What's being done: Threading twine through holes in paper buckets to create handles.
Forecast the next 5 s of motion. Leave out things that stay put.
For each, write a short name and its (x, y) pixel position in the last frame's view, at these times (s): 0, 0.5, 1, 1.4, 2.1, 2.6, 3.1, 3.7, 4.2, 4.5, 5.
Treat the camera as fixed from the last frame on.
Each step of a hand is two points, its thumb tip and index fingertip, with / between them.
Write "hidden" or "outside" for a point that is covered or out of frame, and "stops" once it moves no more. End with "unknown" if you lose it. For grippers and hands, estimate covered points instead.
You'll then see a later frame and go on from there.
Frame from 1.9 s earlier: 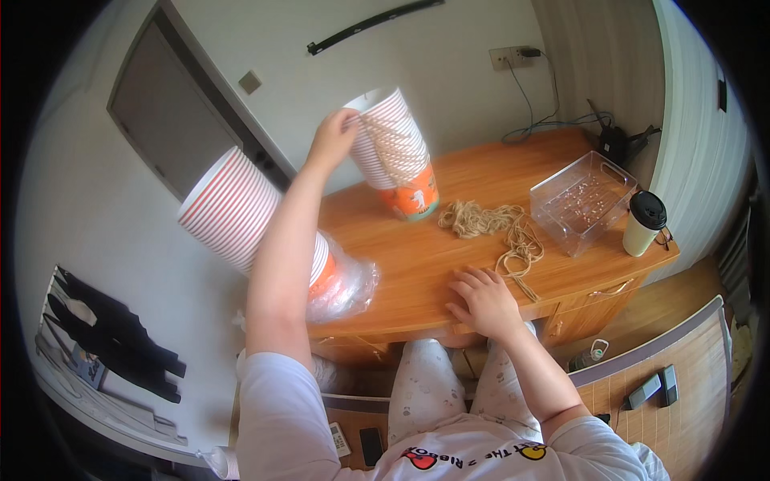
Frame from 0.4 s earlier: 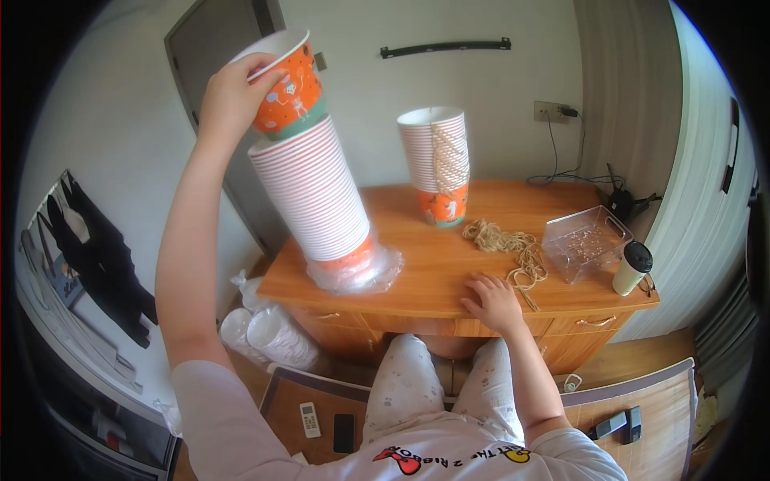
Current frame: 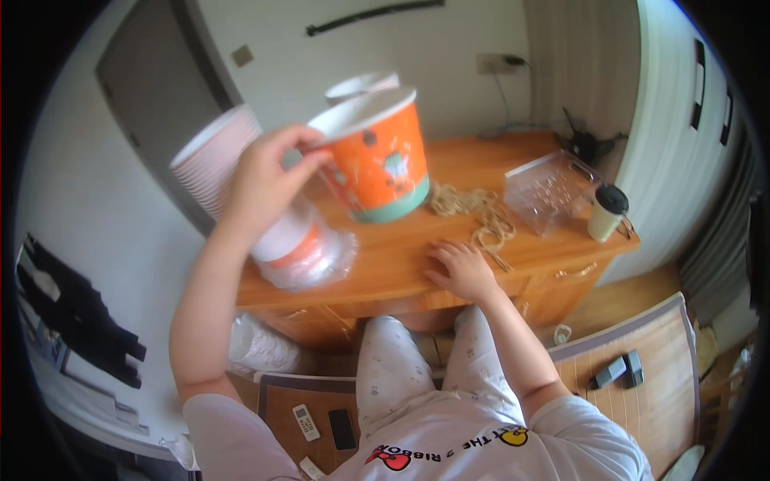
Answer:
orange paper bucket with white inside: (373, 154) (414, 221) (396, 228) (386, 224) stops
strand of tan twine: hidden hidden hidden hidden (494, 223) (510, 161) (503, 51) (462, 304) (433, 324) (428, 336) (443, 299)
left hand: (322, 158)/(318, 145) (373, 243)/(372, 233) (371, 259)/(374, 245) (477, 298)/(477, 260) (482, 237)/(482, 231) (489, 251)/(492, 250) (487, 250)/(489, 243) (458, 278)/(482, 275) (421, 274)/(440, 284) (429, 287)/(448, 300) (433, 300)/(452, 319)
right hand: (430, 273)/(434, 254) (470, 261)/(471, 257) (480, 251)/(481, 249) (487, 250)/(487, 246) (499, 213)/(504, 213) (513, 88)/(512, 89) outside (465, 335)/(461, 326) (443, 361)/(440, 360) (425, 376)/(422, 374) (462, 305)/(461, 278)

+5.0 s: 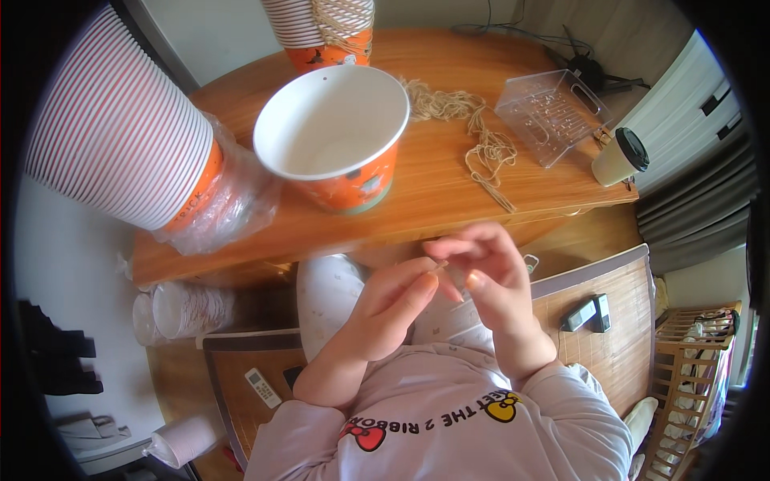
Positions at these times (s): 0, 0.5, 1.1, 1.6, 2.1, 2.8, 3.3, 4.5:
strand of tan twine: (440, 266) (430, 270) (370, 272) (341, 232) hidden hidden (373, 173) (374, 239)
left hand: (430, 274)/(452, 295) (419, 279)/(434, 272) (361, 237)/(357, 238) (350, 208)/(344, 211) (355, 203)/(349, 206) (367, 198)/(357, 197) (368, 194)/(386, 190) (363, 227)/(357, 217)
right hand: (469, 276)/(465, 229) (431, 275)/(455, 235) (388, 230)/(389, 186) (379, 189)/(345, 169) (375, 188)/(342, 169) (373, 172)/(351, 156) (410, 225)/(401, 222) (377, 272)/(376, 263)

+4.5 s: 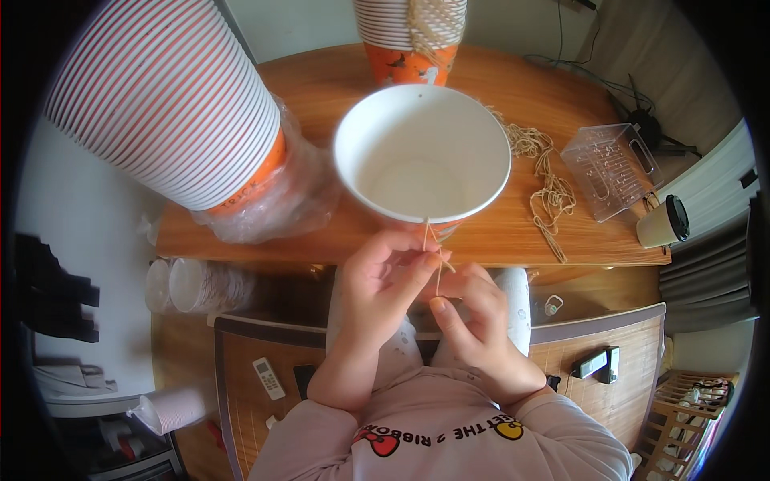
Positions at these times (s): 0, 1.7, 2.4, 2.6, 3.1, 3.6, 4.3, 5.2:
strand of tan twine: (438, 271) (422, 242) (424, 240) (424, 240) (426, 238) (421, 251) (427, 250) (426, 236)
left hand: (431, 258)/(427, 246) (403, 257)/(400, 248) (413, 261)/(407, 253) (413, 260)/(404, 255) (409, 267)/(402, 260) (409, 272)/(402, 257) (413, 267)/(409, 261) (416, 266)/(411, 258)
right hand: (433, 302)/(434, 294) (425, 259)/(437, 247) (412, 264)/(425, 248) (428, 273)/(438, 257) (430, 253)/(428, 245) (434, 259)/(460, 267) (439, 254)/(475, 278) (429, 258)/(459, 273)

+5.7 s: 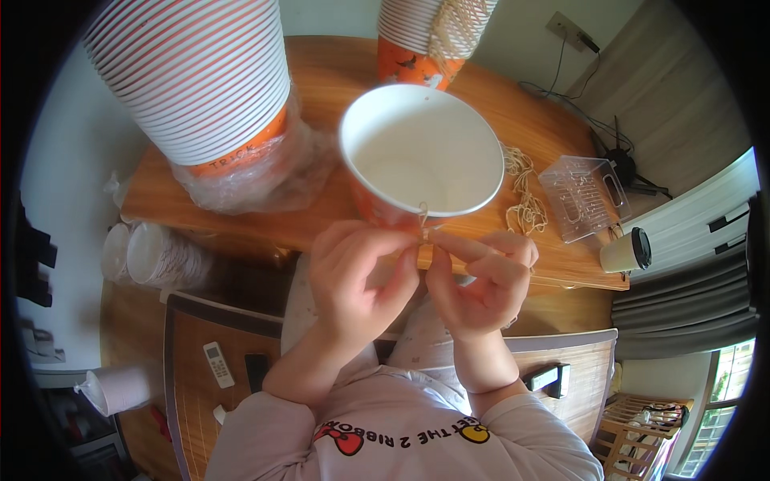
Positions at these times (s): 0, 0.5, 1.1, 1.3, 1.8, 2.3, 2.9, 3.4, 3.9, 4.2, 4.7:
orange paper bucket with white inside: (420, 156) (420, 156) (420, 156) (420, 156) (420, 156) (420, 156) (420, 156) (420, 156) (420, 156) (420, 156) (448, 210)
strand of tan twine: (425, 231) (420, 241) (415, 240) (415, 240) (421, 245) (419, 254) (419, 258) (421, 278) (423, 283) (418, 295) (506, 345)
left hand: (405, 252)/(407, 243) (405, 242)/(413, 228) (407, 246)/(406, 232) (406, 246)/(407, 233) (417, 246)/(424, 247) (419, 245)/(427, 245) (414, 273)/(419, 271) (410, 237)/(424, 245) (399, 218)/(421, 231) (411, 238)/(335, 199) (344, 246)/(367, 162)
right hand: (434, 247)/(465, 261) (431, 247)/(472, 245) (418, 247)/(446, 246) (416, 247)/(445, 246) (421, 266)/(457, 258) (421, 273)/(456, 265) (412, 296)/(413, 287) (416, 313)/(421, 307) (415, 332)/(422, 327) (410, 355)/(417, 342) (565, 393)/(546, 376)

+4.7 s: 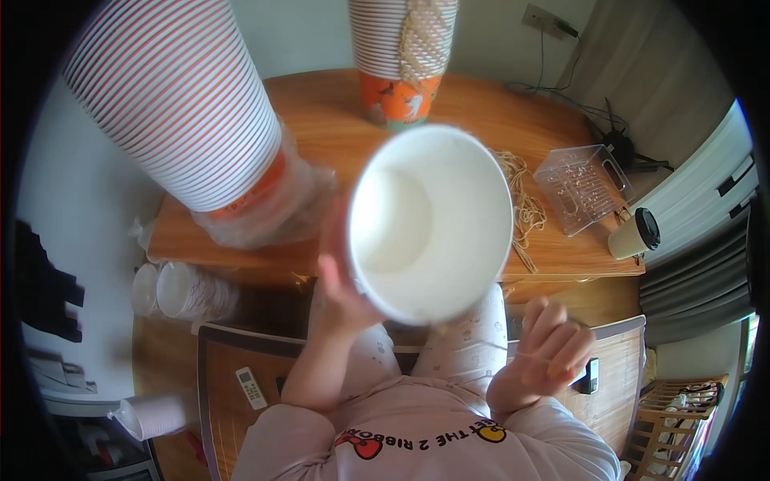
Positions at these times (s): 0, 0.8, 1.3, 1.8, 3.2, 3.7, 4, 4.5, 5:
orange paper bucket with white inside: (423, 225) (406, 272) (453, 208) (453, 217) stops
strand of tan twine: (496, 345) (460, 267) (473, 257) (465, 272) (480, 275) (498, 265) (505, 259) stops
left hand: (330, 271)/(346, 193) (296, 289)/(291, 262) (430, 343)/(451, 343) (408, 294)/(440, 295) (372, 287)/(391, 315) (369, 297)/(381, 330) (407, 317)/(400, 346) (425, 334)/(425, 355) (431, 343)/(433, 346)
right hand: (560, 388)/(542, 372) (541, 359)/(524, 359) (451, 342)/(463, 335) (447, 350)/(453, 340) (469, 330)/(475, 326) (477, 317)/(487, 316) (466, 344)/(498, 321) (446, 343)/(476, 318) (440, 353)/(478, 330)

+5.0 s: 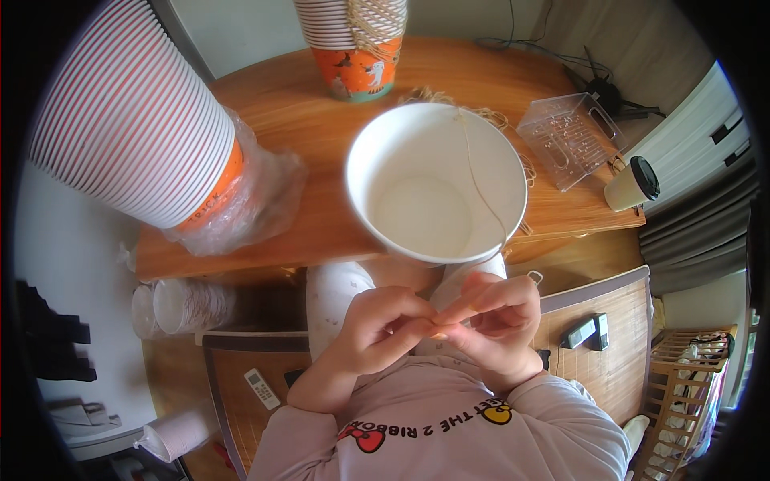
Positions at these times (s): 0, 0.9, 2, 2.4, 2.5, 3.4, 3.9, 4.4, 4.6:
strand of tan twine: (500, 226) (507, 228) (504, 227) (487, 207) (484, 209) (494, 225) stops
left hand: (429, 323)/(431, 325) (409, 325)/(409, 317) (400, 263)/(394, 267) (405, 263)/(403, 261) (407, 267)/(404, 265) (412, 276)/(420, 271) (418, 280)/(416, 274) (417, 286)/(414, 275) (418, 287)/(414, 273)
right hand: (438, 335)/(475, 307) (415, 331)/(413, 319) (457, 301)/(462, 287) (437, 276)/(415, 237) (441, 271)/(413, 243) (431, 316)/(444, 293) (431, 300)/(441, 288) (431, 302)/(437, 293) (437, 291)/(456, 283)

